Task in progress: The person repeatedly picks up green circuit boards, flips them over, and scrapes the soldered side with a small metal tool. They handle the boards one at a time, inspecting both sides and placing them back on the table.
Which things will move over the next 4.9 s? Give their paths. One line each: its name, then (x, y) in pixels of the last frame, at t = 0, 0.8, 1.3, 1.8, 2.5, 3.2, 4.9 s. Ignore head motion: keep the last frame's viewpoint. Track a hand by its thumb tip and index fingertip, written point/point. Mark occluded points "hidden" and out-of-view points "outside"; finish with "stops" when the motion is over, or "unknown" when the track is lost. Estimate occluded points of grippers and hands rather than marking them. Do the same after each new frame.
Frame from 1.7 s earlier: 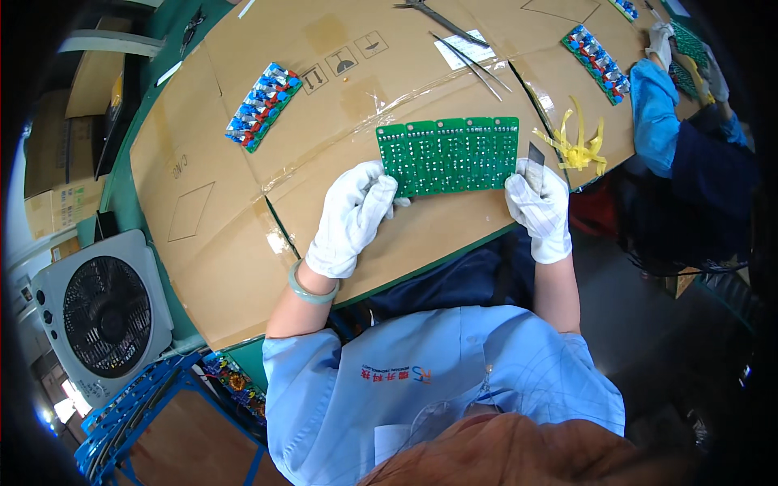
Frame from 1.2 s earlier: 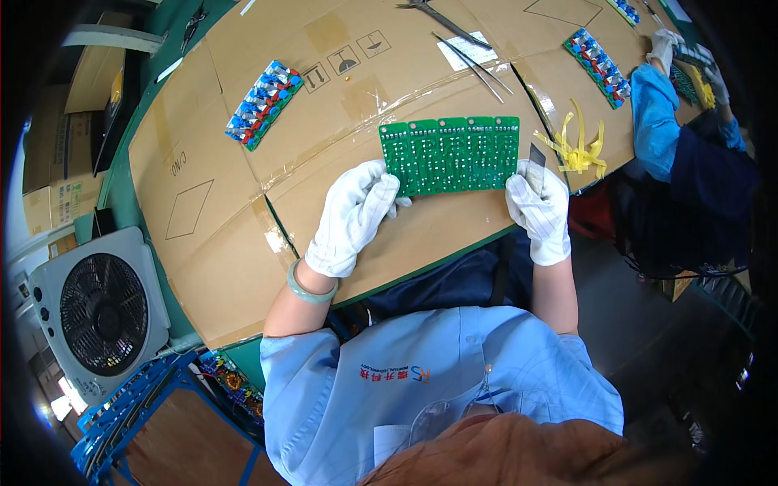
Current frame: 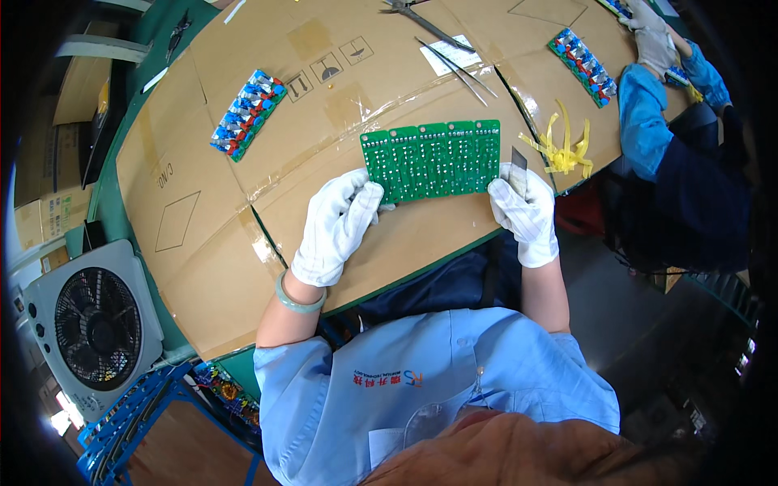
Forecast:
green circuit board with blue and red components: (432, 160) (430, 158) (430, 161) (428, 160) (434, 170) (439, 219) (436, 228)
small metal scraper blade: (518, 171) (517, 169) (516, 170) (517, 172) (519, 178) (521, 182) (522, 194)
left hand: (376, 185)/(381, 189) (376, 188)/(377, 186) (373, 190)/(375, 190) (373, 190)/(375, 189) (383, 200)/(378, 189) (375, 203)/(387, 200) (374, 209)/(387, 201)
right hand: (488, 183)/(486, 183) (487, 181)/(485, 174) (488, 181)/(486, 183) (487, 183)/(488, 181) (488, 192)/(484, 181) (497, 194)/(481, 176) (497, 201)/(482, 184)

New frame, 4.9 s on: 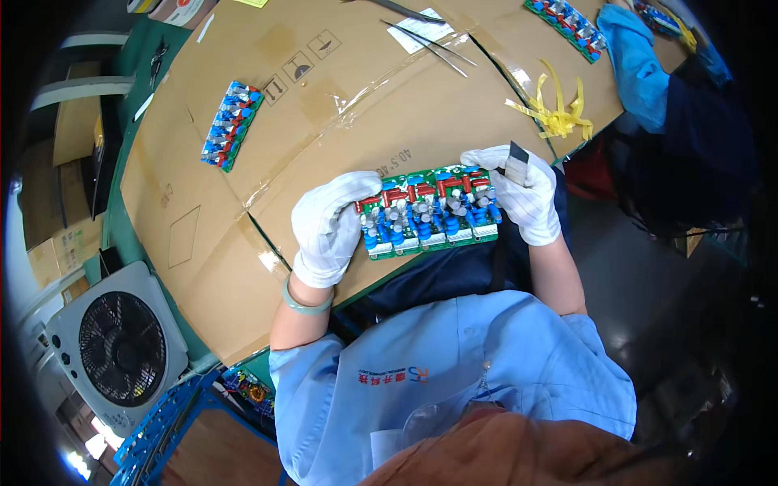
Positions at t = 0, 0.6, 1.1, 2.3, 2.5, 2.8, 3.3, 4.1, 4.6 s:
green circuit board with blue and red components: (428, 211) (426, 209) (424, 204) (391, 132) (380, 131) (389, 135) (311, 116) (266, 136) (266, 136)
small metal scraper blade: (517, 164) (513, 164) (510, 162) (455, 120) (449, 129) (456, 126) (470, 122) (474, 131) (477, 136)
left hand: (361, 200)/(372, 190) (360, 191)/(342, 148) (357, 195)/(372, 170) (373, 166)/(307, 102) (343, 147)/(290, 100) (365, 174)/(337, 109) (320, 159)/(248, 119) (410, 210)/(397, 145) (413, 211)/(404, 147)
right hand: (491, 176)/(473, 159) (488, 178)/(476, 160) (489, 175)/(474, 155) (447, 144)/(444, 140) (438, 137)/(433, 152) (442, 136)/(437, 152) (453, 144)/(442, 138) unknown

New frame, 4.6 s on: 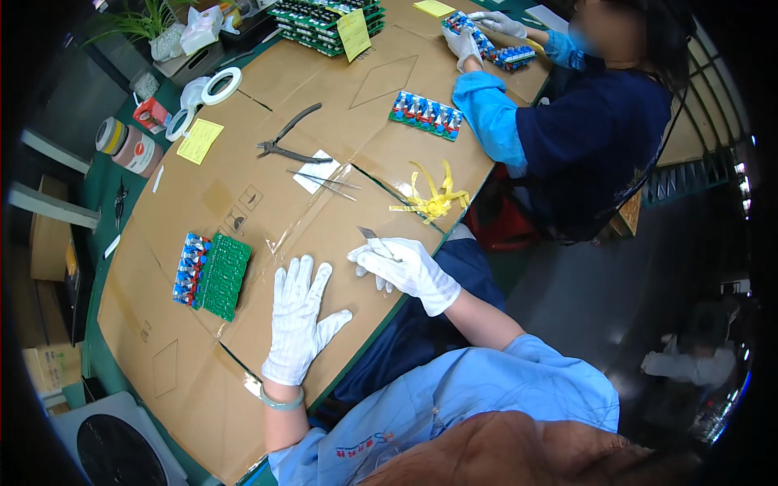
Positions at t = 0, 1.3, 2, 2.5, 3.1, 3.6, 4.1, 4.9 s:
green circuit board with blue and red components: (427, 115) (418, 115) (346, 250) (346, 283) stops
small metal scraper blade: (376, 243) hidden (391, 227) (414, 240) (425, 234) (430, 233) (418, 235) (419, 240)
left hand: (348, 316)/(326, 268) (351, 313)/(327, 267) (316, 291)/(294, 260) (311, 299)/(292, 278) (286, 294)/(298, 288) (323, 305)/(300, 285) (326, 309)/(302, 284) (312, 290)/(300, 281)
right hand: (366, 261)/(355, 259) (428, 141)/(446, 108) (380, 256)/(368, 218) (391, 268)/(384, 229) (390, 259)/(385, 231) (394, 255)/(388, 227) (390, 258)/(382, 232) (390, 260)/(381, 232)

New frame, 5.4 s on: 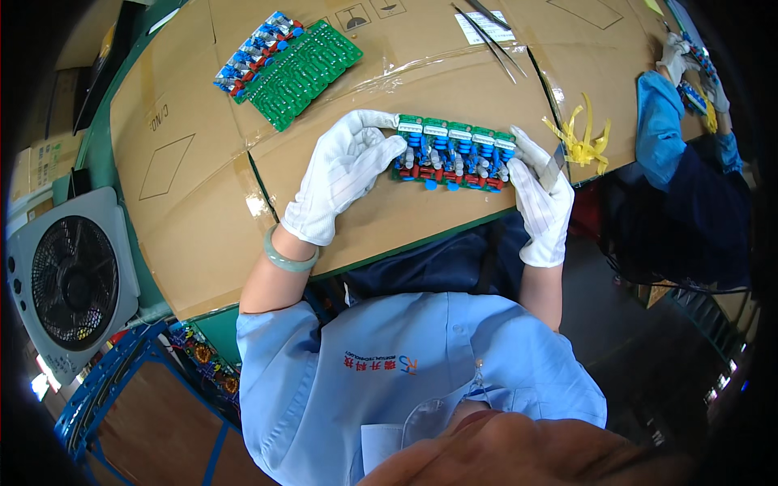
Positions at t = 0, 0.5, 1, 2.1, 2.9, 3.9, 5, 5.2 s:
green circuit board with blue and red components: (453, 153) (453, 159) (433, 117) (642, 335) (573, 219) (411, 116) (413, 113) (419, 123)
small metal scraper blade: (552, 168) hidden hidden (620, 358) (597, 313) (482, 111) (521, 139) (527, 144)
left hand: (402, 143)/(397, 126) (394, 149)/(392, 125) (369, 82)/(372, 59) (680, 341)/(710, 262) (532, 118)/(542, 76) (440, 105)/(438, 80) (345, 106)/(346, 82) (350, 124)/(352, 99)
right hand: (511, 166)/(519, 135) (504, 166)/(507, 138) (493, 134)/(495, 110) (609, 356)/(637, 358) (582, 309)/(617, 316) (463, 129)/(471, 97) (474, 140)/(480, 106) (493, 151)/(493, 117)

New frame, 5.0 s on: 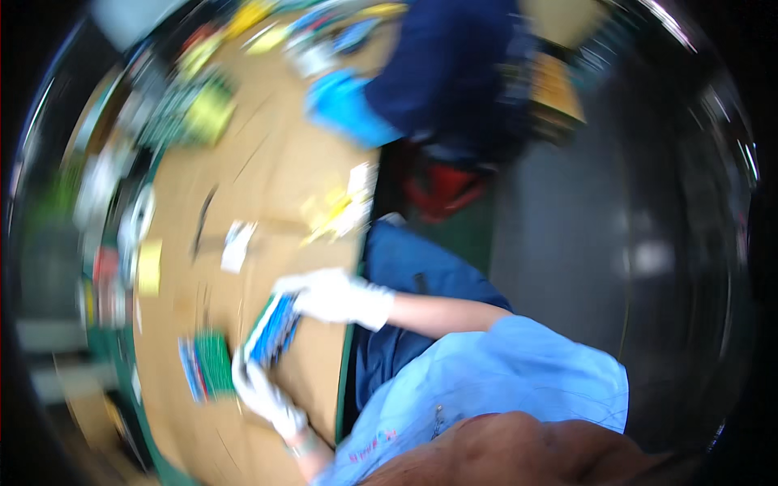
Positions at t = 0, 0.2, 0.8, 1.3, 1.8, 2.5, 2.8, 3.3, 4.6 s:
green circuit board with blue and red components: (272, 329) (279, 330) (286, 321) (286, 322) (286, 322) (282, 325) (282, 323) (285, 322) (291, 328)
small metal scraper blade: (312, 273) (318, 269) (320, 263) (320, 267) (319, 267) (298, 279) (299, 279) (292, 274) (298, 264)
left hand: (250, 360)/(241, 348) (263, 363)/(250, 353) (274, 357)/(255, 349) (280, 358)/(256, 350) (278, 359)/(255, 349) (297, 354)/(248, 338) (299, 349)/(246, 337) (284, 349)/(257, 339) (268, 356)/(260, 347)
right hand: (302, 305)/(283, 289) (311, 298)/(296, 281) (317, 281)/(302, 266) (318, 288)/(305, 271) (318, 288)/(310, 272) (315, 307)/(274, 281) (312, 308)/(271, 277) (284, 286)/(286, 273) (299, 288)/(292, 277)

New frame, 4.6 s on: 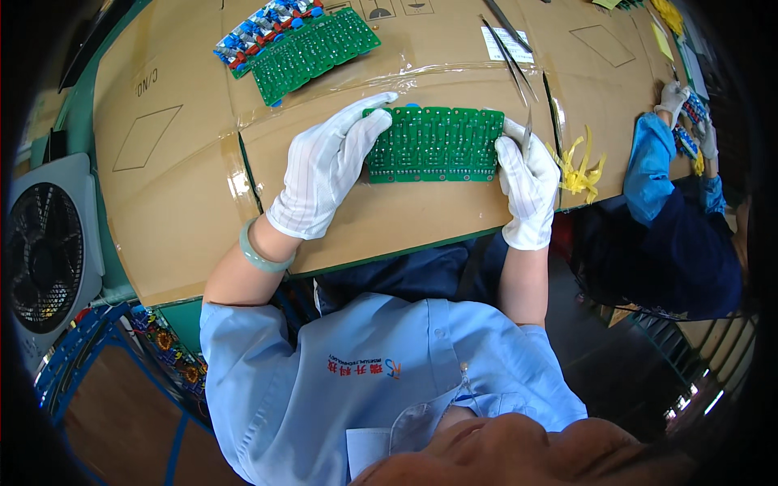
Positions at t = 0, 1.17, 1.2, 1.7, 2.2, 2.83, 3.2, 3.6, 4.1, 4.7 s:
left hand: (379, 126)/(382, 106) (381, 124)/(384, 102) (382, 124)/(385, 102) (380, 124)/(384, 100) (378, 127)/(383, 101) (386, 142)/(369, 84) stops

